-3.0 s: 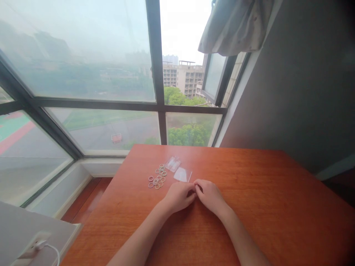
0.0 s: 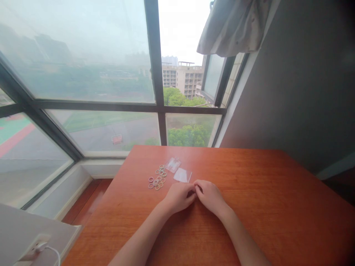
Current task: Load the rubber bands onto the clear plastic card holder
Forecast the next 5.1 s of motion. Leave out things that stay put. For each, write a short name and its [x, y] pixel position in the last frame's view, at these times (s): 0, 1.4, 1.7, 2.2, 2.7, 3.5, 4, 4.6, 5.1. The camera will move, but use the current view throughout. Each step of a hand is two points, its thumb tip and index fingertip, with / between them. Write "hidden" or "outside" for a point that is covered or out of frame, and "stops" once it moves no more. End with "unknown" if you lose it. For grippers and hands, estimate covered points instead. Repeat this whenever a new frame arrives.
left hand: [193, 195]/[196, 196] [193, 195]/[195, 196] [193, 196]/[196, 196] [192, 195]/[195, 196] [192, 195]/[195, 196] [193, 195]/[195, 196] [185, 183]/[186, 186] [166, 170]/[166, 165] [168, 172]/[168, 175]
right hand: [198, 186]/[194, 191] [198, 187]/[194, 191] [197, 187]/[195, 191] [198, 187]/[195, 191] [198, 187]/[195, 191] [198, 187]/[195, 191] [197, 187]/[194, 190] [198, 187]/[194, 190] [197, 184]/[193, 179]

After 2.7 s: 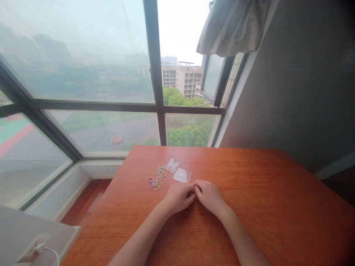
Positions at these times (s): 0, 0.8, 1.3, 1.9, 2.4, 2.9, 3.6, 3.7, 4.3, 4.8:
flat clear plastic lid: [182, 176] [182, 176] [182, 176] [182, 176] [185, 178] [187, 178] [197, 179] stops
bunch of colored rubber bands: [158, 179] [158, 179] [158, 179] [161, 178] [162, 176] [170, 183] [187, 199] stops
pale rubber band: hidden hidden hidden hidden hidden [158, 176] [158, 176] [161, 178] [184, 188] hidden
left hand: [192, 195]/[195, 196] [192, 195]/[195, 196] [185, 183]/[186, 186] [165, 170]/[166, 165] [168, 172]/[167, 175] [180, 179]/[179, 184] [186, 181]/[189, 180] [172, 173]/[173, 171] [179, 193]/[187, 190] [176, 177]/[181, 169]
right hand: [197, 187]/[194, 191] [197, 187]/[194, 191] [197, 187]/[193, 190] [198, 187]/[193, 190] [196, 184]/[192, 179] [197, 184]/[194, 182] [207, 181]/[206, 181] stops

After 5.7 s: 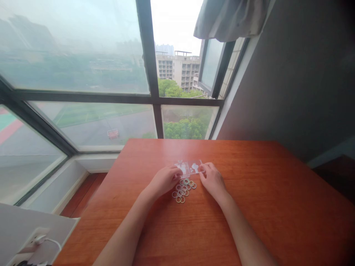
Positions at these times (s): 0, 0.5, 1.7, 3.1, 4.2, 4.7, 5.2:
left hand: [178, 178]/[181, 179] [177, 174]/[180, 175] [177, 184]/[179, 187] [174, 188]/[175, 192] [175, 168]/[175, 169] [173, 163]/[174, 164] [179, 169]/[181, 169]
right hand: [202, 173]/[200, 170] [204, 171]/[202, 165] [194, 189]/[192, 190] [189, 195]/[187, 197] [191, 195]/[187, 196] [191, 195]/[188, 197] [190, 178]/[191, 178]

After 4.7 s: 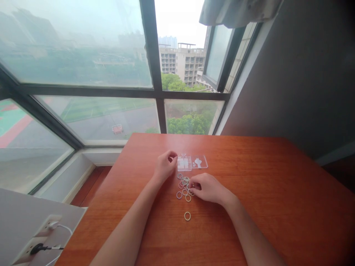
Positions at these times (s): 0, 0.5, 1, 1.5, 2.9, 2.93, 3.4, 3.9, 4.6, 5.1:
small pastel rubber band: hidden [193, 171] [193, 168] [180, 157] hidden hidden hidden hidden hidden hidden
small pastel rubber band: hidden hidden hidden hidden [188, 180] [189, 180] [194, 168] [194, 167] [190, 165] [178, 157]
left hand: [177, 158]/[177, 158] [183, 163]/[184, 163] [189, 170]/[193, 169] [179, 158]/[180, 159] [178, 162]/[179, 160] [178, 162]/[179, 160] [185, 164]/[187, 165] [193, 169]/[193, 171] [188, 167]/[189, 169] [177, 158]/[177, 160]
right hand: [194, 189]/[191, 191] [194, 172]/[195, 173] [195, 167]/[197, 168] [194, 169]/[195, 170] [191, 182]/[188, 184] [191, 181]/[189, 183] [195, 168]/[195, 169] stops

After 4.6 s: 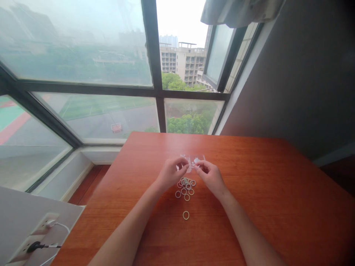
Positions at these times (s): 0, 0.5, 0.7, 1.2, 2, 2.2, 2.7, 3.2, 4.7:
small pastel rubber band: [189, 164] [177, 156] [178, 157] hidden hidden hidden hidden hidden hidden
small pastel rubber band: hidden hidden hidden hidden [187, 186] [188, 182] [192, 169] [193, 167] hidden
left hand: [187, 166]/[188, 168] [176, 157]/[176, 159] [176, 158]/[177, 158] [176, 159]/[177, 159] [176, 160]/[178, 160] [177, 160]/[179, 160] [188, 166]/[189, 167] [192, 170]/[192, 171] [177, 157]/[178, 157]
right hand: [195, 167]/[194, 168] [194, 168]/[194, 169] [193, 170]/[192, 171] [188, 185]/[185, 187] [190, 189]/[189, 192] [191, 185]/[189, 188] [194, 171]/[194, 172] [196, 168]/[195, 170] [188, 187]/[185, 188]

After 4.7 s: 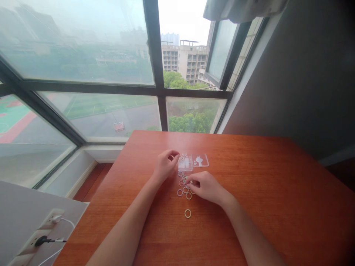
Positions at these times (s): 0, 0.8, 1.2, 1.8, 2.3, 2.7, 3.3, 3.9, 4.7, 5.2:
small pastel rubber band: [186, 190] [186, 186] [195, 167] [194, 168] [190, 162] [180, 154] [180, 155] hidden hidden hidden
small pastel rubber band: hidden hidden hidden hidden hidden hidden hidden hidden [186, 181] [195, 165]
left hand: [179, 156]/[179, 156] [179, 156]/[180, 157] [187, 161]/[187, 163] [194, 169]/[194, 172] [189, 164]/[190, 166] [179, 155]/[179, 157] [179, 156]/[179, 156] [179, 156]/[180, 156] [179, 157]/[181, 157] [190, 165]/[193, 164]
right hand: [190, 185]/[187, 187] [189, 185]/[186, 186] [198, 168]/[197, 169] [197, 168]/[196, 169] [198, 168]/[196, 167] [198, 168]/[196, 168] [196, 170]/[194, 171] [192, 185]/[190, 187] [190, 183]/[189, 185] [197, 166]/[197, 168]

